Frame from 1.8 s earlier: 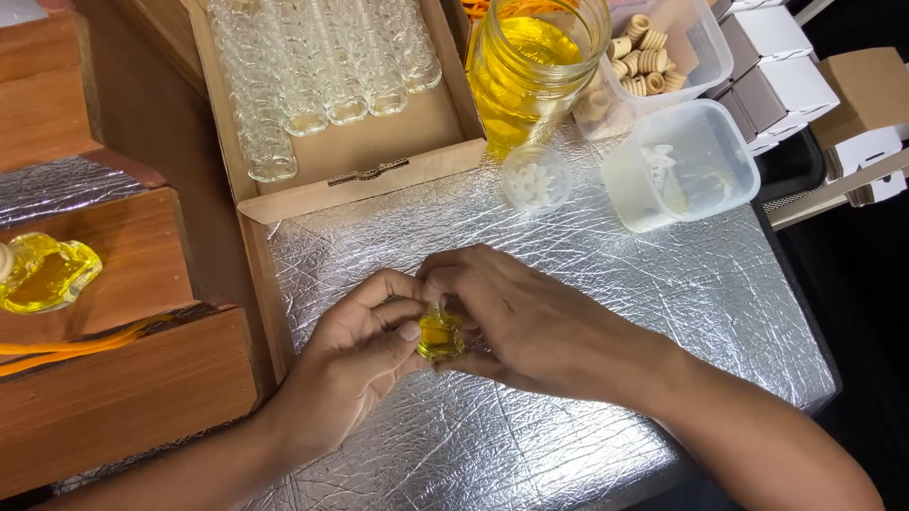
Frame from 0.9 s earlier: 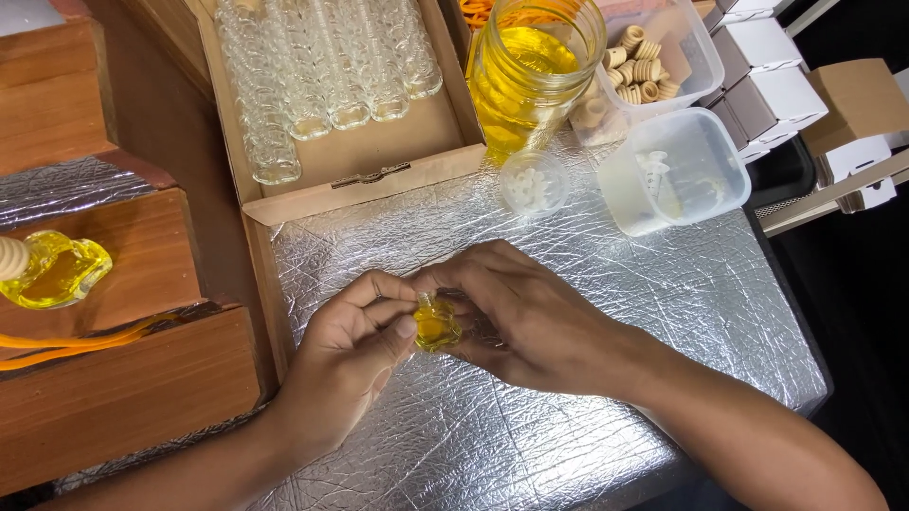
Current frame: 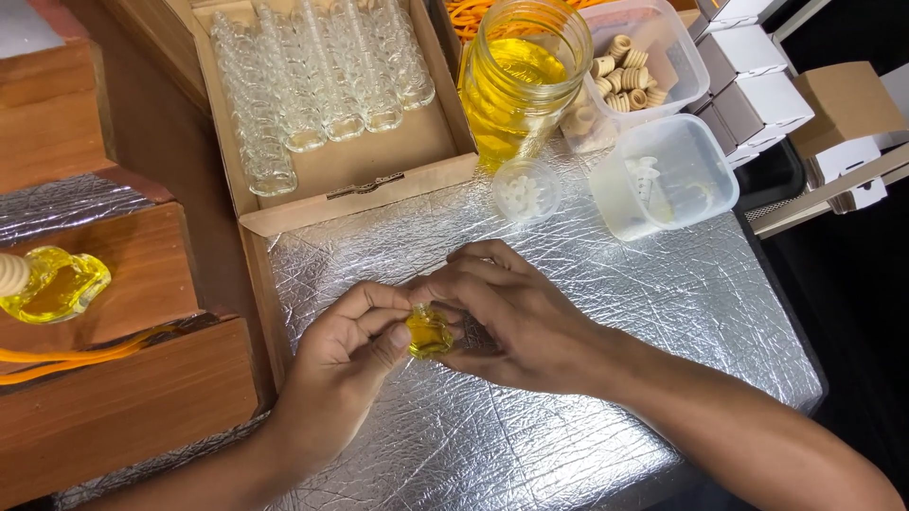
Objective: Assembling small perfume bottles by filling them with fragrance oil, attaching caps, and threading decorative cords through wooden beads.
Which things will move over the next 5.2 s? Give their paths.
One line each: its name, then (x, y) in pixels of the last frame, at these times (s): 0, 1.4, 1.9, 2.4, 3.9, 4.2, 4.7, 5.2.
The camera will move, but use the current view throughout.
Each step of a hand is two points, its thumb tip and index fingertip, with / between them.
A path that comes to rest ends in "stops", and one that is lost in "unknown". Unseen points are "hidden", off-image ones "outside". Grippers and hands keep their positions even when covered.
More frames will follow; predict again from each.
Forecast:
small glass bottle of yellow oil: (428, 331) (439, 355) (447, 382) (444, 371) (447, 369) (438, 327) (440, 304) (471, 325)
left hand: (410, 332)/(415, 314) (424, 350)/(431, 332) (434, 371)/(434, 360) (427, 357)/(449, 374) (430, 371)/(443, 375) (425, 337)/(441, 341) (400, 320)/(426, 325) outside
right hand: (426, 362)/(417, 299) (429, 377)/(468, 338) (436, 416)/(461, 359) (428, 398)/(472, 354) (426, 389)/(470, 351) (419, 353)/(445, 310) (432, 343)/(435, 267) (459, 360)/(467, 288)

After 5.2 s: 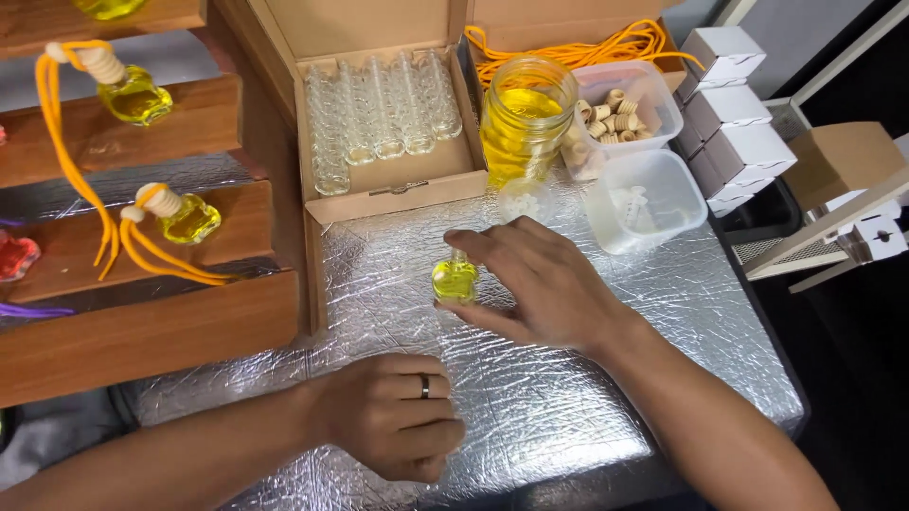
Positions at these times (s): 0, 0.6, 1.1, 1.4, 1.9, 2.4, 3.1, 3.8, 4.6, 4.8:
small glass bottle of yellow oil: (454, 278) (448, 288) (438, 292) (447, 280) (476, 258) (457, 285) (455, 283) (460, 284) (445, 285) (444, 268)
gray and green cleaning cloth: (60, 437) (191, 439) (241, 440) (385, 403) (428, 313) (436, 323) (436, 317) (453, 320) stops
left hand: (450, 438)/(445, 437) (153, 397)/(88, 406) outside/(262, 508) (418, 440)/(391, 440) (424, 276)/(415, 262) (427, 296)/(415, 285) (415, 280)/(415, 285) (431, 294)/(432, 288) (419, 292)/(406, 309) (418, 289)/(409, 306)
right hand: (445, 308)/(452, 247) (437, 317)/(446, 266) (434, 321)/(430, 267) (437, 307)/(446, 253) (459, 284)/(462, 215) (471, 311)/(435, 260) (469, 316)/(461, 283) (481, 307)/(443, 276) (469, 301)/(459, 282) (459, 283)/(443, 256)

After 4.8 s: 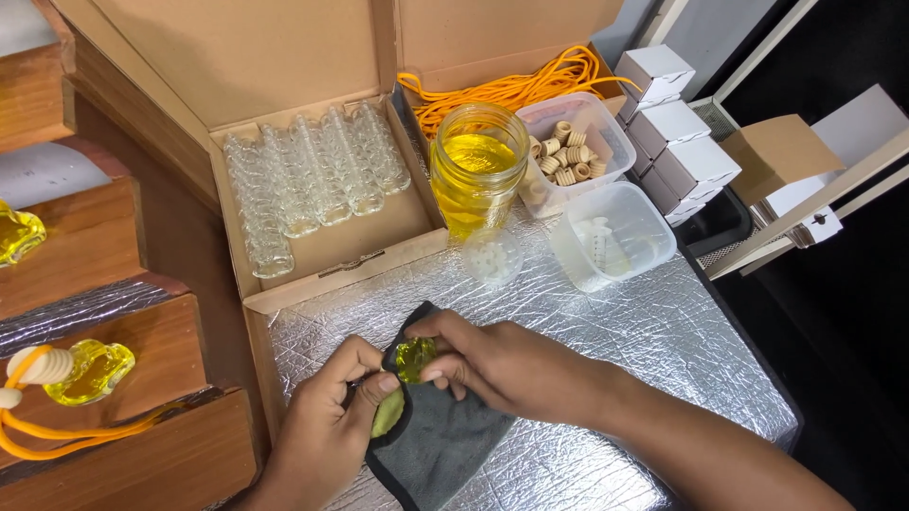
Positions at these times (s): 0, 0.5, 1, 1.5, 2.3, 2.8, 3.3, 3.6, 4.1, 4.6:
small glass bottle of yellow oil: (418, 358) (412, 368) (403, 369) (408, 369) (427, 354) (411, 348) (398, 367) (397, 373) (398, 373) (397, 382)
left hand: (391, 375)/(383, 397) (386, 387)/(400, 372) (371, 401)/(397, 386) (366, 406)/(393, 393) (374, 364)/(388, 391) (390, 386)/(414, 353) (397, 388)/(412, 374) (409, 397)/(415, 373) (407, 394)/(410, 370) (393, 385)/(407, 378)
right hand: (437, 373)/(414, 342) (420, 399)/(425, 348) (469, 361)/(386, 382) (411, 414)/(397, 348) (434, 365)/(435, 357) (423, 352)/(427, 343) (422, 372)/(412, 372) (420, 388)/(424, 374) (423, 411)/(412, 366) (431, 367)/(378, 358)

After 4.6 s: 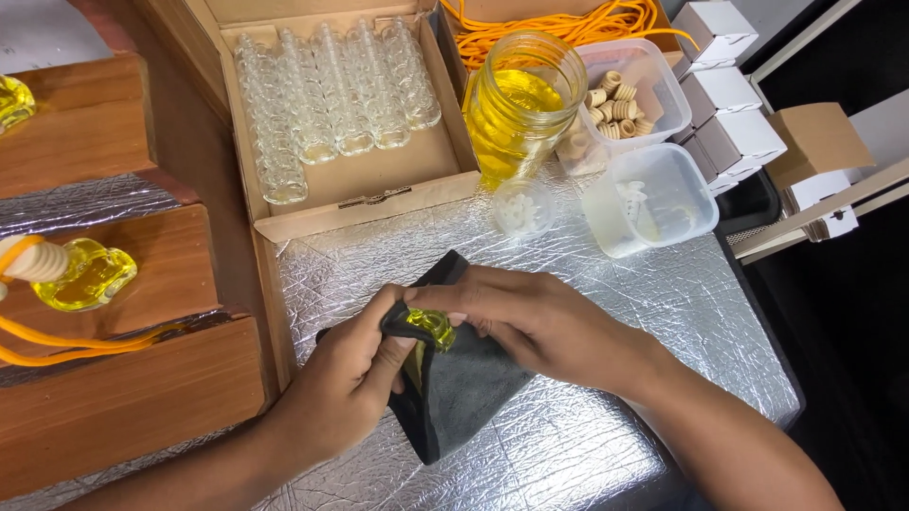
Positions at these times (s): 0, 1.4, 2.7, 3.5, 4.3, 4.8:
left hand: (416, 331)/(427, 325) (441, 359)/(430, 336) (432, 348)/(438, 334) (447, 364)/(441, 358) (431, 350)/(443, 332) (437, 347)/(436, 318)
right hand: (467, 314)/(411, 298) (450, 346)/(451, 326) (451, 346)/(453, 327) (444, 336)/(472, 337) (455, 333)/(452, 319) (473, 337)/(437, 329)

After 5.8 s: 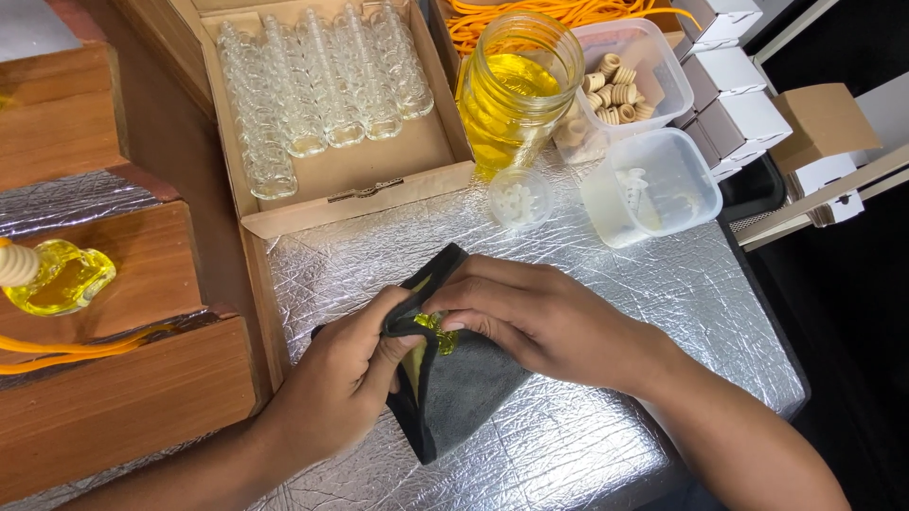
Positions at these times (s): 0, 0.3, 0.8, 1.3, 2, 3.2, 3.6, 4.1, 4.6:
small glass bottle of yellow oil: (438, 329) (436, 328) (435, 335) (431, 329) (434, 326) (436, 317) (440, 316) (440, 314) (440, 305)
left hand: (418, 330)/(425, 329) (420, 342)/(431, 336) (449, 367)/(438, 338) (437, 350)/(435, 337) (415, 334)/(440, 309) (418, 334)/(425, 335) (423, 341)/(430, 331) (423, 334)/(429, 328) (409, 366)/(426, 334)
right hand: (453, 331)/(431, 312) (465, 324)/(431, 309) (458, 338)/(426, 325) (453, 340)/(435, 321) (453, 335)/(435, 313) (457, 321)/(441, 295) (463, 310)/(446, 285) (462, 309)/(443, 291) (453, 315)/(445, 292)

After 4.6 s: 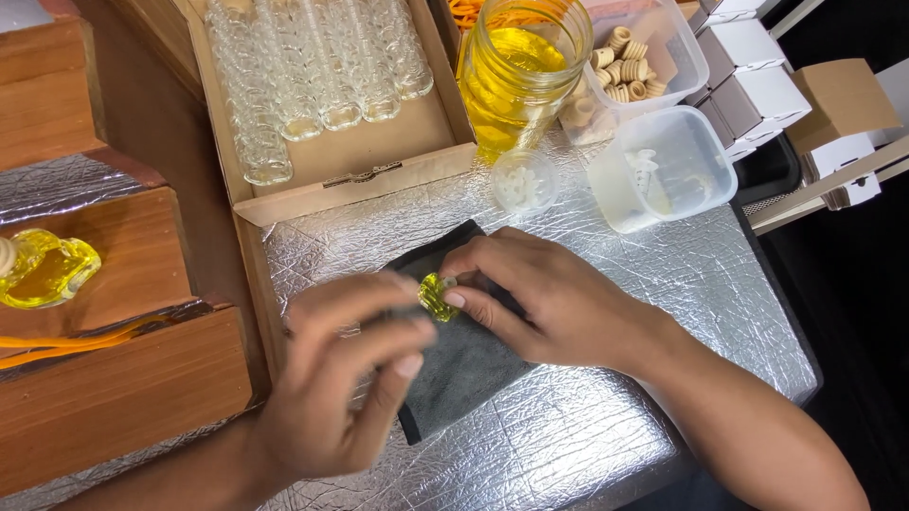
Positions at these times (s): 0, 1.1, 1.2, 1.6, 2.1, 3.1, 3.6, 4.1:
small glass bottle of yellow oil: (438, 295) (441, 272) (441, 267) (437, 269) (437, 248) stops
gray and green cleaning cloth: (452, 343) (416, 374) (416, 374) (416, 367) (418, 373) (424, 396) (423, 399) (417, 394)
left hand: (405, 359)/(422, 326) (418, 476)/(391, 480) (427, 476)/(396, 476) (472, 423)/(422, 436) (459, 383)/(466, 352) (451, 371)/(455, 340) (462, 377)/(458, 366) (394, 322)/(425, 311)
right hand: (451, 305)/(442, 281) (456, 285)/(446, 266) (457, 283)/(444, 262) (465, 266)/(434, 265) (454, 261)/(439, 240) (442, 290)/(424, 278) (422, 333)/(426, 321) (431, 341)/(474, 345)

